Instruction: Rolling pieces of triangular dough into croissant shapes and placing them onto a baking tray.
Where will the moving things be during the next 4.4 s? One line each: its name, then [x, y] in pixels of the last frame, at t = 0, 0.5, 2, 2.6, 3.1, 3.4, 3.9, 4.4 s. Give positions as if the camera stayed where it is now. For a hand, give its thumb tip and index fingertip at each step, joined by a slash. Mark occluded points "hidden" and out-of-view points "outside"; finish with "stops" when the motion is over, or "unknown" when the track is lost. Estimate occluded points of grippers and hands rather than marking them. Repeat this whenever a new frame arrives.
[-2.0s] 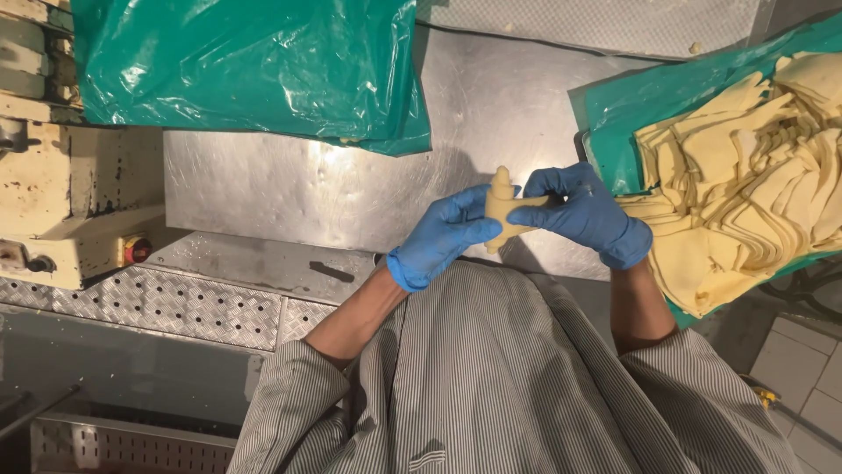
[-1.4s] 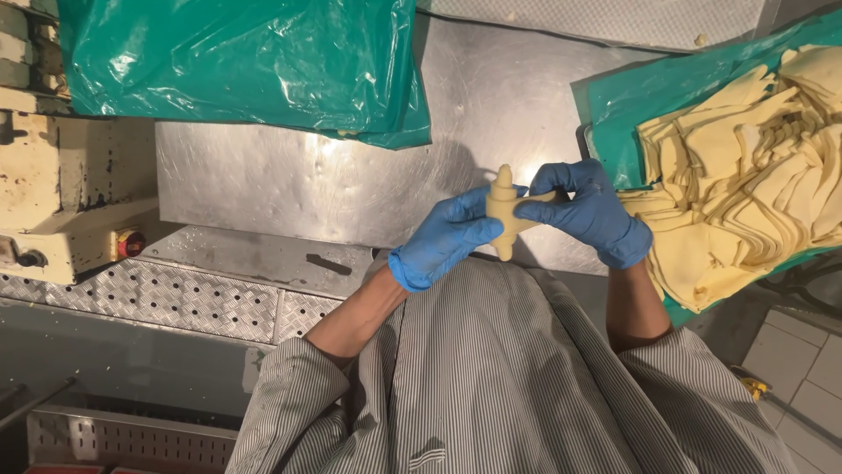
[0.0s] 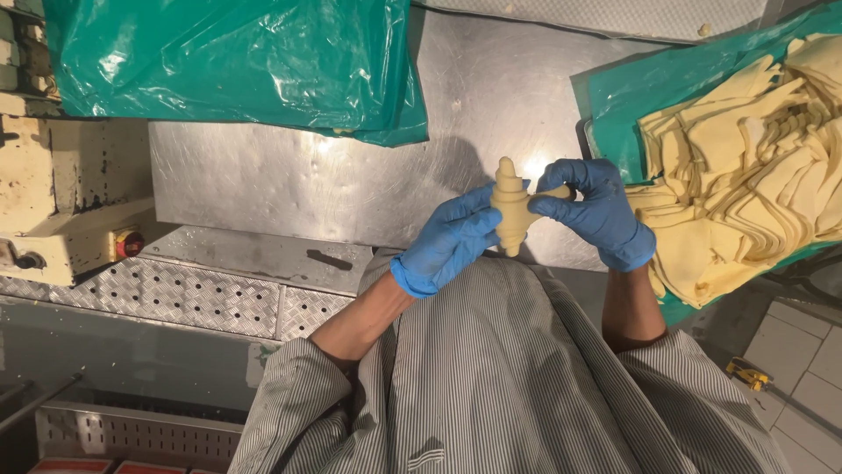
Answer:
croissant dough piece: [509, 207] [508, 208] [516, 205] [452, 104] outside outside outside hidden
left hand: [491, 217]/[511, 188] [496, 219]/[511, 188] [521, 220]/[530, 184] [453, 112]/[460, 73] unknown
right hand: [531, 209]/[542, 195] [531, 210]/[543, 198] [537, 204]/[551, 195] [467, 68]/[501, 30] outside [516, 11]/outside [562, 94]/[586, 82] [769, 43]/outside

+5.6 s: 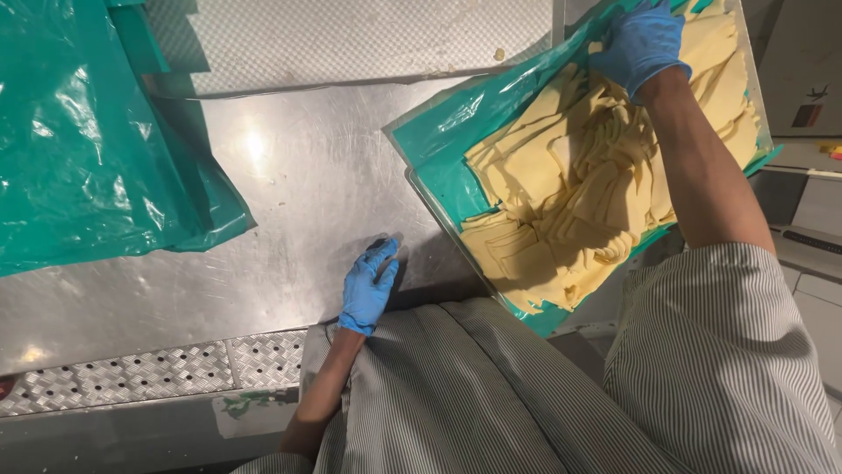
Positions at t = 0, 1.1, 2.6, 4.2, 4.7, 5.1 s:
croissant dough piece: hidden hidden [303, 234] [310, 203] [325, 213] [316, 208]
left hand: [395, 264]/[393, 243] [409, 259]/[406, 238] [360, 296]/[331, 256] [342, 299]/[317, 260] [326, 302]/[321, 268] [329, 293]/[320, 253]

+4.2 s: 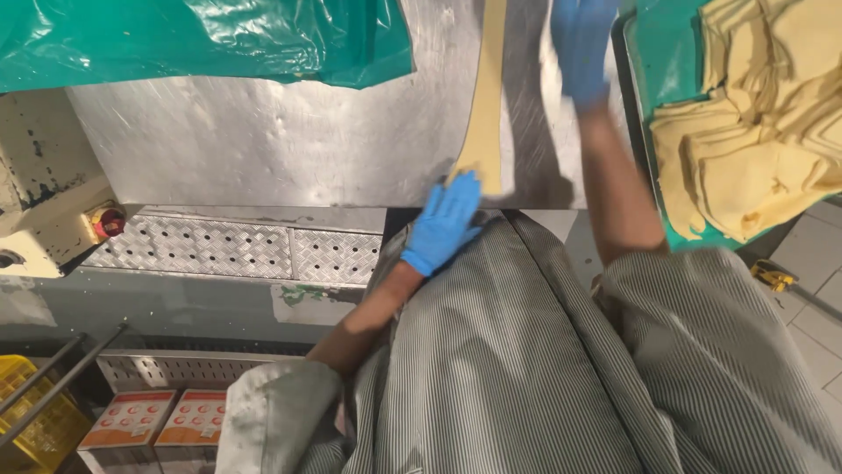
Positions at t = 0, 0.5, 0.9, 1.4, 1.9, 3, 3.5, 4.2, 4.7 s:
croissant dough piece: [485, 112] [492, 129] [486, 120] [489, 119] [494, 121] [497, 127] stops
left hand: [481, 231]/[476, 181] [456, 229]/[467, 190] [462, 220]/[476, 173] [469, 216]/[477, 165] [472, 222]/[481, 167] [481, 159]/[489, 135] [481, 157]/[487, 132] [493, 154]/[501, 120] [484, 145]/[483, 115]
right hand: [555, 40]/[589, 6] [480, 231]/[489, 192] [469, 209]/[487, 168] [471, 208]/[487, 165] [475, 211]/[488, 168] [495, 168]/[498, 151] [495, 167]/[499, 145] [495, 160]/[497, 137] [505, 164]/[503, 124]

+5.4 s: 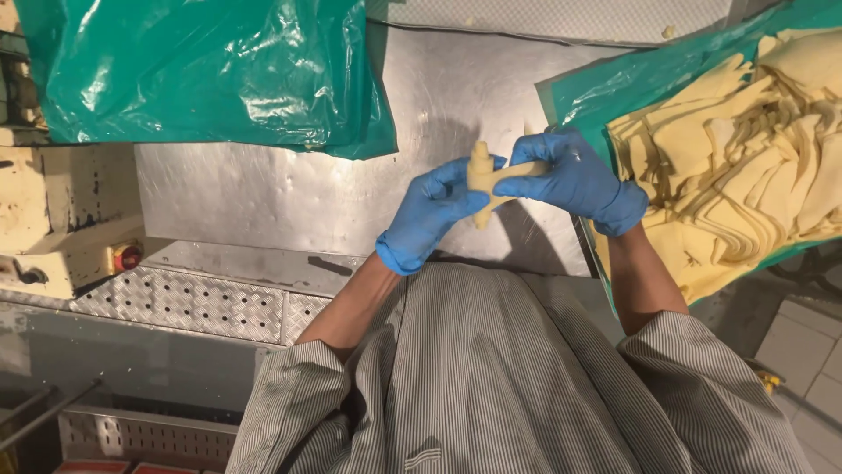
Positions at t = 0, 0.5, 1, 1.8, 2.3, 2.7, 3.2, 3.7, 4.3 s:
croissant dough piece: [482, 182] [497, 195] [504, 201] [507, 200] [512, 197] [512, 198] [521, 197] [516, 194] [507, 189]
left hand: [478, 198]/[487, 163] [485, 206]/[497, 172] [491, 211]/[501, 178] [497, 212]/[511, 183] [494, 210]/[509, 179] [501, 211]/[513, 179] [503, 208]/[519, 177] [510, 208]/[520, 172] [495, 207]/[506, 173]
right hand: [504, 189]/[517, 179] [517, 201]/[532, 192] [527, 204]/[541, 192] [530, 207]/[537, 189] [535, 206]/[543, 191] [536, 206]/[544, 189] [544, 196]/[556, 189] [543, 198]/[555, 192] [527, 180]/[533, 163]

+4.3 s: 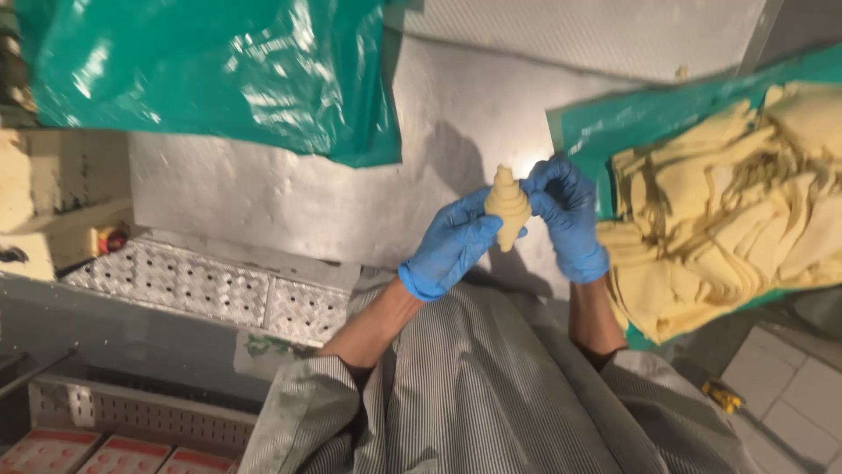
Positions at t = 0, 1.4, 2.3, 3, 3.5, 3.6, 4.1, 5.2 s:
croissant dough piece: [507, 205] outside hidden hidden hidden hidden hidden hidden
croissant dough piece: hidden hidden hidden outside [512, 190] [481, 191] [454, 210] [460, 178]
left hand: [493, 224]/[507, 190] outside [497, 303]/[516, 261] [498, 264]/[493, 254] [481, 214]/[487, 197] [461, 208]/[465, 204] [418, 236]/[443, 223] [466, 283]/[463, 231]
right hand: [527, 200]/[535, 183] [545, 179]/[585, 170] [781, 244]/outside outside [528, 248]/[540, 231] [480, 263]/[482, 241] [463, 178]/[446, 177] [499, 62]/[489, 70]

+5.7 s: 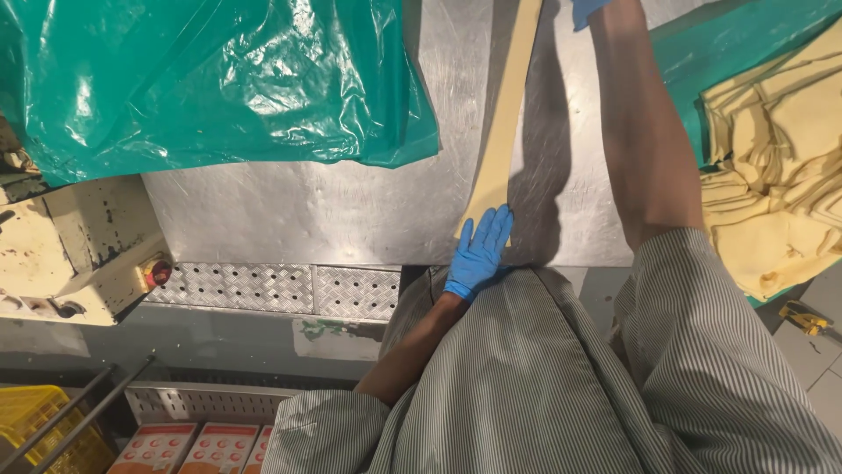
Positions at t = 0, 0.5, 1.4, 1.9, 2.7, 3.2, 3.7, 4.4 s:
croissant dough piece: [499, 147] [500, 158] [511, 152] [514, 162] [492, 170] [495, 167] [495, 165] [492, 176]
left hand: [493, 242]/[507, 214] [496, 270]/[488, 218] [496, 272]/[496, 204] [484, 227]/[493, 199] [488, 267]/[486, 228] [501, 267]/[491, 217] [501, 262]/[493, 210] [483, 225]/[487, 203]

